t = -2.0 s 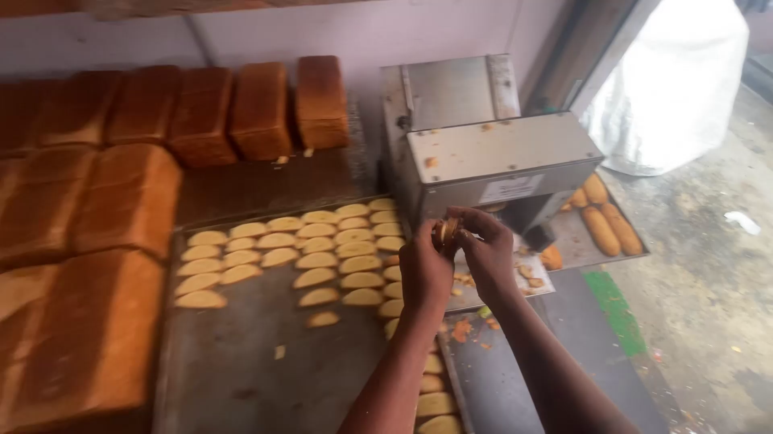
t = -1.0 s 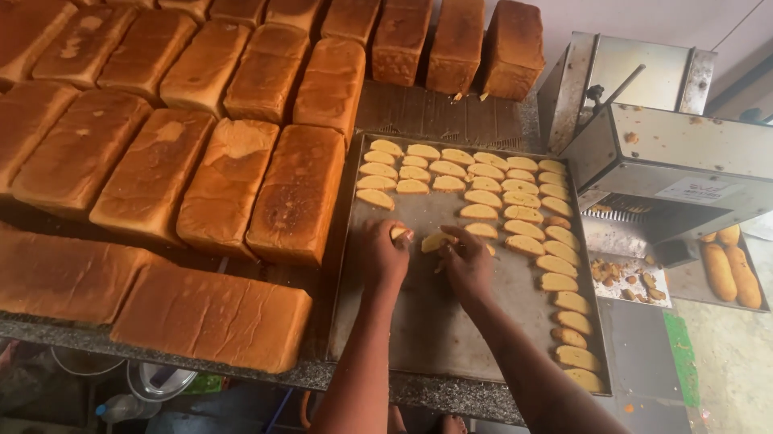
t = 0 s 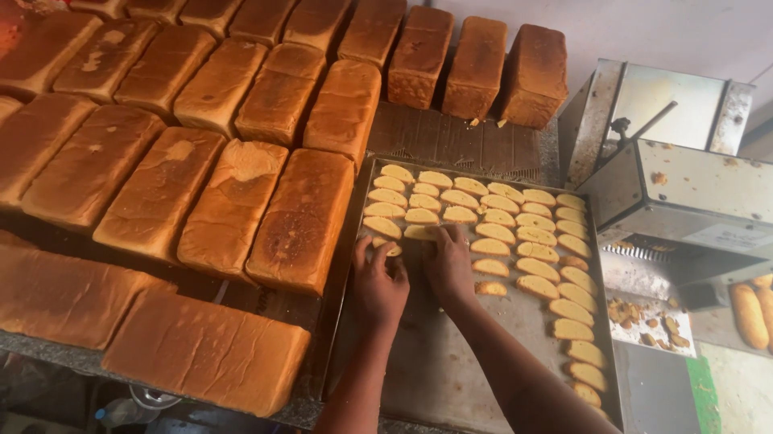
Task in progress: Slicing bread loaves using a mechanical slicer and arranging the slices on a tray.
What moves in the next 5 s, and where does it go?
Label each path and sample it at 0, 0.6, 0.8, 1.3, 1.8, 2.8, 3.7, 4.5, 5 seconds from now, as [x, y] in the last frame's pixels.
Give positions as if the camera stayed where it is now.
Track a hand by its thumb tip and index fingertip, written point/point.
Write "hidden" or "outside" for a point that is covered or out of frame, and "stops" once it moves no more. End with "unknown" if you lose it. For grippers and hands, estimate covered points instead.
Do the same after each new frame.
smooth golden bread roll: [749, 316] [749, 316] [749, 316] [749, 316] [749, 316] [749, 316] [749, 316] [749, 316] [770, 313]
left hand: [394, 260]/[390, 244] [386, 252]/[373, 244] [386, 254]/[373, 242] [382, 259]/[369, 242] [380, 265]/[378, 249] [570, 262]/[594, 219] [721, 205]/[715, 176] [762, 334]/[743, 304] [713, 310]/[707, 283]
right hand: [430, 242]/[431, 231] [396, 254]/[396, 245] [386, 251]/[392, 252] [379, 249]/[388, 244] [385, 262]/[394, 249] [587, 309]/[593, 280] outside outside [751, 331]/outside

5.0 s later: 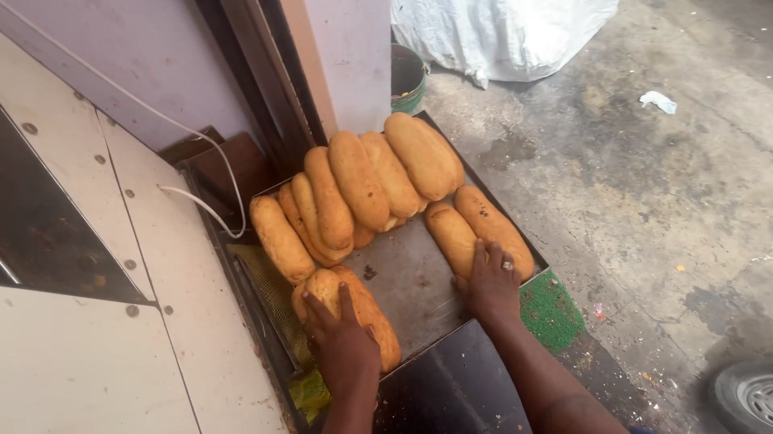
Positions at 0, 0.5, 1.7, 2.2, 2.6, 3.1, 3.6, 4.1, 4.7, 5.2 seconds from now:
smooth golden bread roll: [455, 241] [439, 243] hidden outside outside outside hidden hidden hidden hidden
left hand: [367, 325]/[340, 283] [402, 291]/[351, 233] unknown
right hand: [454, 279]/[482, 236] [439, 287]/[476, 247] unknown

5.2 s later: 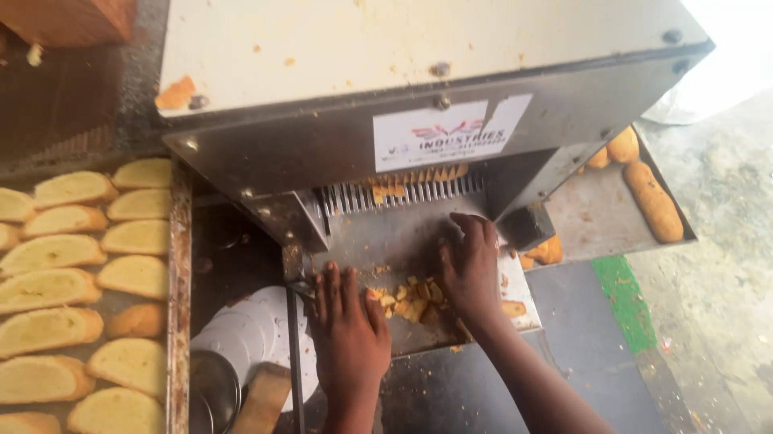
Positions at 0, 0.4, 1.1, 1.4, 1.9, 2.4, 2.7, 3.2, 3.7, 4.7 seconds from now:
handful of bread scraps: [414, 300] [414, 300] [414, 300] [414, 300] [414, 300] [414, 300] [414, 300] [414, 300] [430, 303] [440, 304]
left hand: [368, 295]/[345, 271] [363, 289]/[340, 268] [382, 227]/[363, 213] [383, 226]/[360, 207] [383, 232]/[357, 207] [383, 232]/[360, 207] [384, 231]/[357, 210] [383, 232]/[361, 213] [386, 230]/[365, 216] [391, 286]/[338, 272]
right hand: [446, 248]/[455, 223] [445, 217]/[466, 202] [443, 212]/[468, 176] [442, 215]/[470, 175] [446, 216]/[470, 177] [446, 218]/[468, 177] [449, 215]/[473, 188] [474, 230]/[471, 224] [452, 261]/[452, 225] [479, 277]/[479, 256]

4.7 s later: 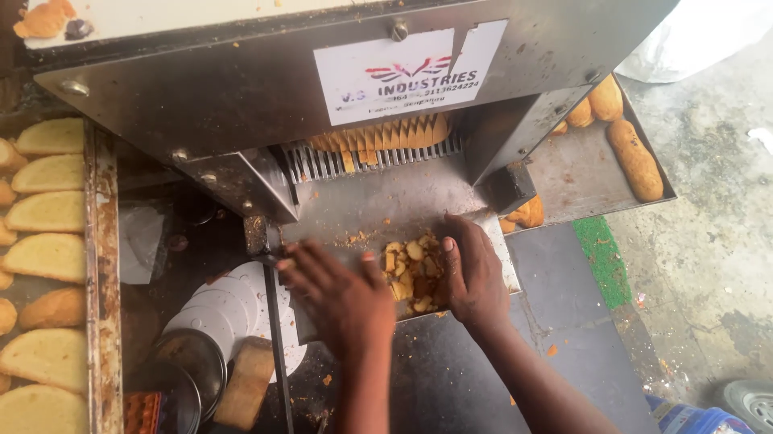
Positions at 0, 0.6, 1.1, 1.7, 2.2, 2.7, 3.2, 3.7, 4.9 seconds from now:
handful of bread scraps: [414, 270] [421, 267] [364, 275] [350, 278] [414, 247] [474, 218] [560, 197] [560, 182] [560, 182]
left hand: [362, 252]/[306, 240] [349, 220]/[348, 210] [313, 228]/[317, 214] [317, 227]/[317, 214] [349, 202]/[344, 197] [394, 195]/[365, 192] [397, 200]/[365, 194] [399, 196]/[368, 190] [575, 212]/[560, 185]
right hand: [450, 238]/[451, 217] [448, 294]/[434, 210] [364, 321]/[343, 268] [363, 321]/[346, 305] [393, 245]/[390, 231] [497, 199]/[487, 213] [576, 178]/[556, 182] [522, 222]/[513, 207] [598, 199]/[590, 192]

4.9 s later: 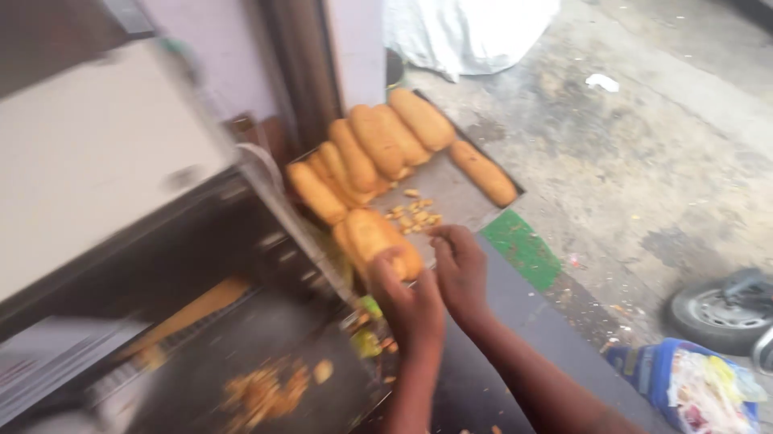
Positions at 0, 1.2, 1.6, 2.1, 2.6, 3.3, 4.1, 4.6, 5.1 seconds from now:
cracked golden bread roll: [378, 244] [431, 176] outside outside [49, 122] [1, 94] outside stops
left hand: [419, 272]/[395, 250] [437, 158]/[398, 129] outside outside [12, 152]/outside outside unknown
right hand: [438, 246]/[431, 240] [447, 225]/[456, 186] [500, 98]/outside [30, 69]/outside [120, 136]/[60, 69] [73, 89]/[5, 34] unknown

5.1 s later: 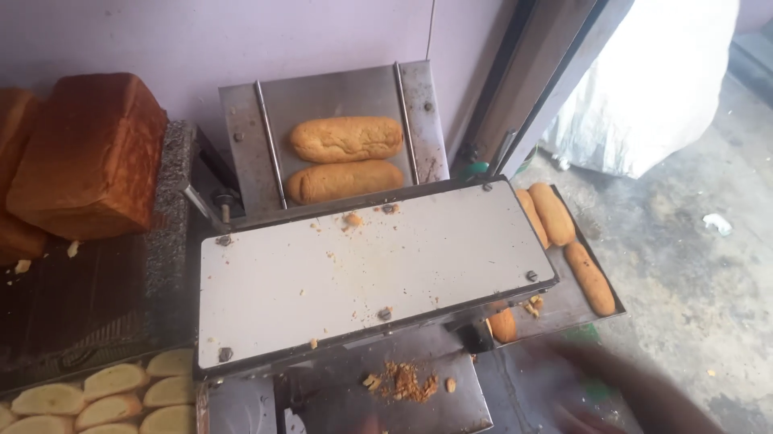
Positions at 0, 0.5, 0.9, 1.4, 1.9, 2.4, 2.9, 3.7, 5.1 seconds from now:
cracked golden bread roll: [345, 139] [346, 113] [345, 126] [349, 128] [350, 130] [349, 130] [345, 137] [349, 143] [352, 143]
left hand: [378, 388]/[365, 341] [338, 139]/[335, 123] [342, 141]/[324, 101] [344, 138]/[328, 107] [342, 132]/[331, 126] [333, 131]/[331, 123] [325, 122]/[322, 120] [337, 123]/[322, 122] [328, 138]/[312, 136]
right hand: [572, 376]/[569, 319] [345, 137]/[345, 111] [363, 126]/[361, 104] [365, 143]/[363, 110] [361, 137]/[355, 105] [366, 131]/[353, 109] [359, 139]/[354, 122] [351, 139]/[347, 132] [363, 137]/[366, 129]

